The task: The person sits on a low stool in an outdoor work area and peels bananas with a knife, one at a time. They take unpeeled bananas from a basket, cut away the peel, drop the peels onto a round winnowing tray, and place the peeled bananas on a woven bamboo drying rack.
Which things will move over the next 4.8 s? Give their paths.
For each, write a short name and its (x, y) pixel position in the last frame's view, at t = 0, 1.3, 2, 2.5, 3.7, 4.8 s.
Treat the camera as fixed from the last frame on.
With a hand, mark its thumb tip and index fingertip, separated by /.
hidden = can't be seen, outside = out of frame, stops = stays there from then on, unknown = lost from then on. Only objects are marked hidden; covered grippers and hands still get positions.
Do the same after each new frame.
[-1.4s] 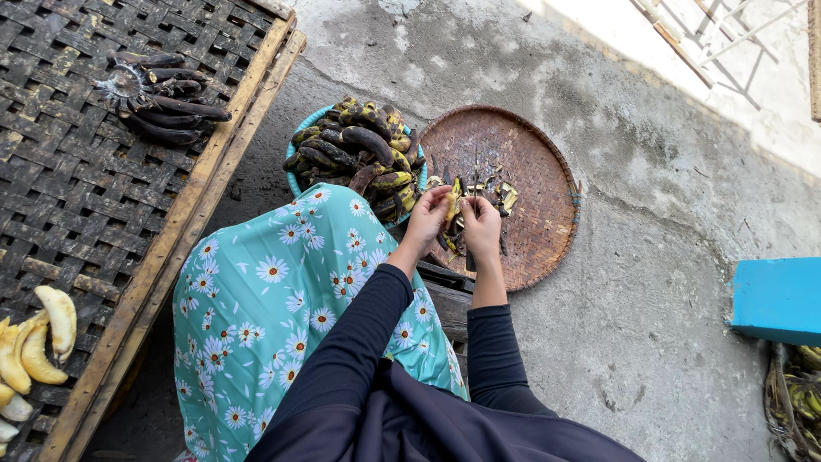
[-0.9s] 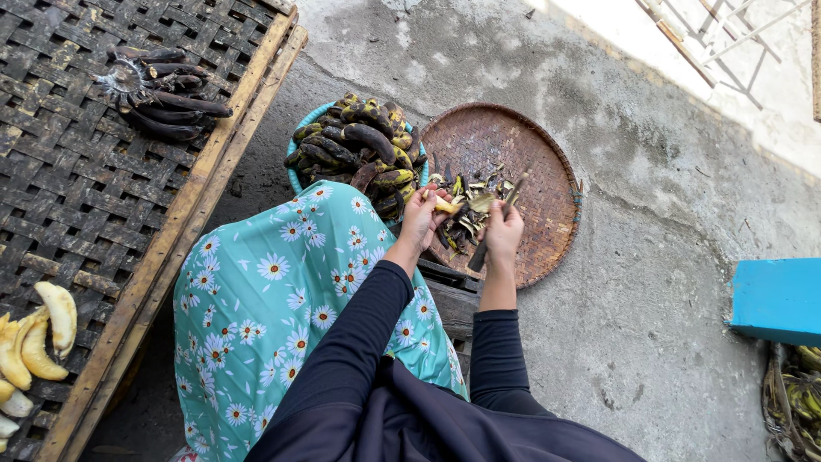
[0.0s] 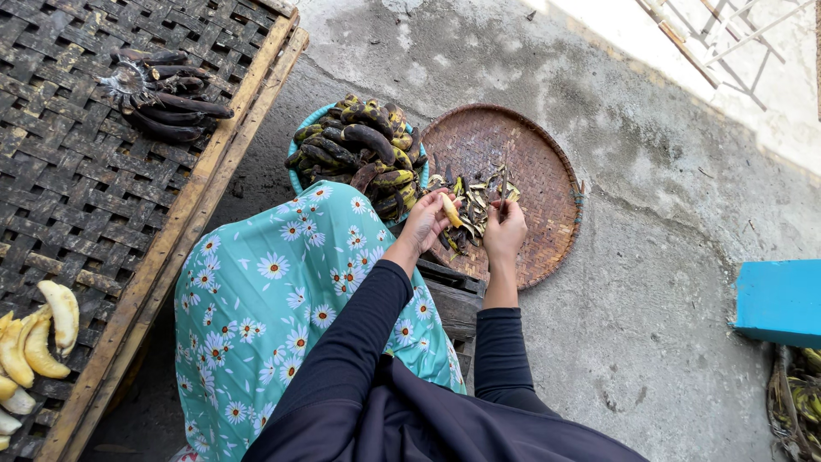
kitchen knife with dark handle: (504, 199) (439, 193) (317, 163) (476, 175) (518, 192) (479, 204)
small yellow banana: (450, 209) (432, 177) (6, 279) (26, 322) stops
small dark-skinned banana: (196, 105) (196, 105) (196, 105) (196, 105) (231, 42) (463, 206)
left hand: (440, 192)/(450, 187) (437, 176)/(438, 167) (30, 268)/outside (164, 114)/(156, 91) (254, 43)/(253, 52) (463, 212)/(471, 198)
right hand: (489, 203)/(494, 202) (439, 208)/(438, 209) (311, 148)/(297, 153) (479, 160)/(468, 161) (530, 178)/(519, 168) (478, 204)/(485, 207)

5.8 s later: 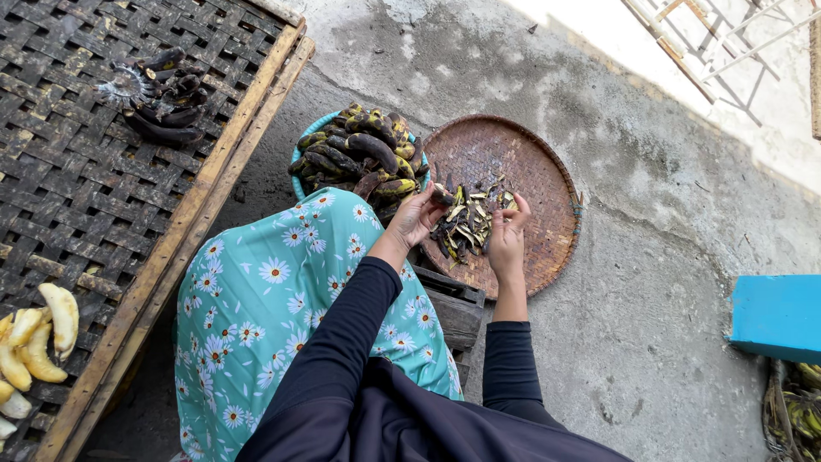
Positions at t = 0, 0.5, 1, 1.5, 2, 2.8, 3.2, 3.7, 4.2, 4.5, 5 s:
kitchen knife with dark handle: (504, 216) (443, 218) (511, 201) (464, 185) (498, 209) (469, 193) (468, 198) (477, 200) (479, 203) (524, 218) (462, 215)
small dark-skinned banana: (440, 198) (445, 199) (453, 207) (443, 199) (415, 188) (443, 202) (438, 194) (450, 198) (439, 195) (421, 182) (431, 196)
left hand: (430, 183)/(439, 188) (438, 190)/(447, 187) (447, 208)/(456, 185) (454, 205)/(451, 187) (422, 177)/(418, 167) (454, 205)/(453, 193) (448, 194)/(447, 189) (452, 197)/(449, 184) (443, 195)/(451, 195) (419, 180)/(429, 173) (444, 198)/(442, 190)
right hand: (495, 209)/(513, 192) (450, 232)/(448, 204) (511, 190)/(509, 180) (446, 189)/(450, 185) (488, 197)/(490, 200) (450, 197)/(454, 193) (453, 196)/(450, 198) (461, 195)/(460, 198) (466, 197)/(463, 200) (514, 205)/(513, 211) (447, 219)/(459, 205)

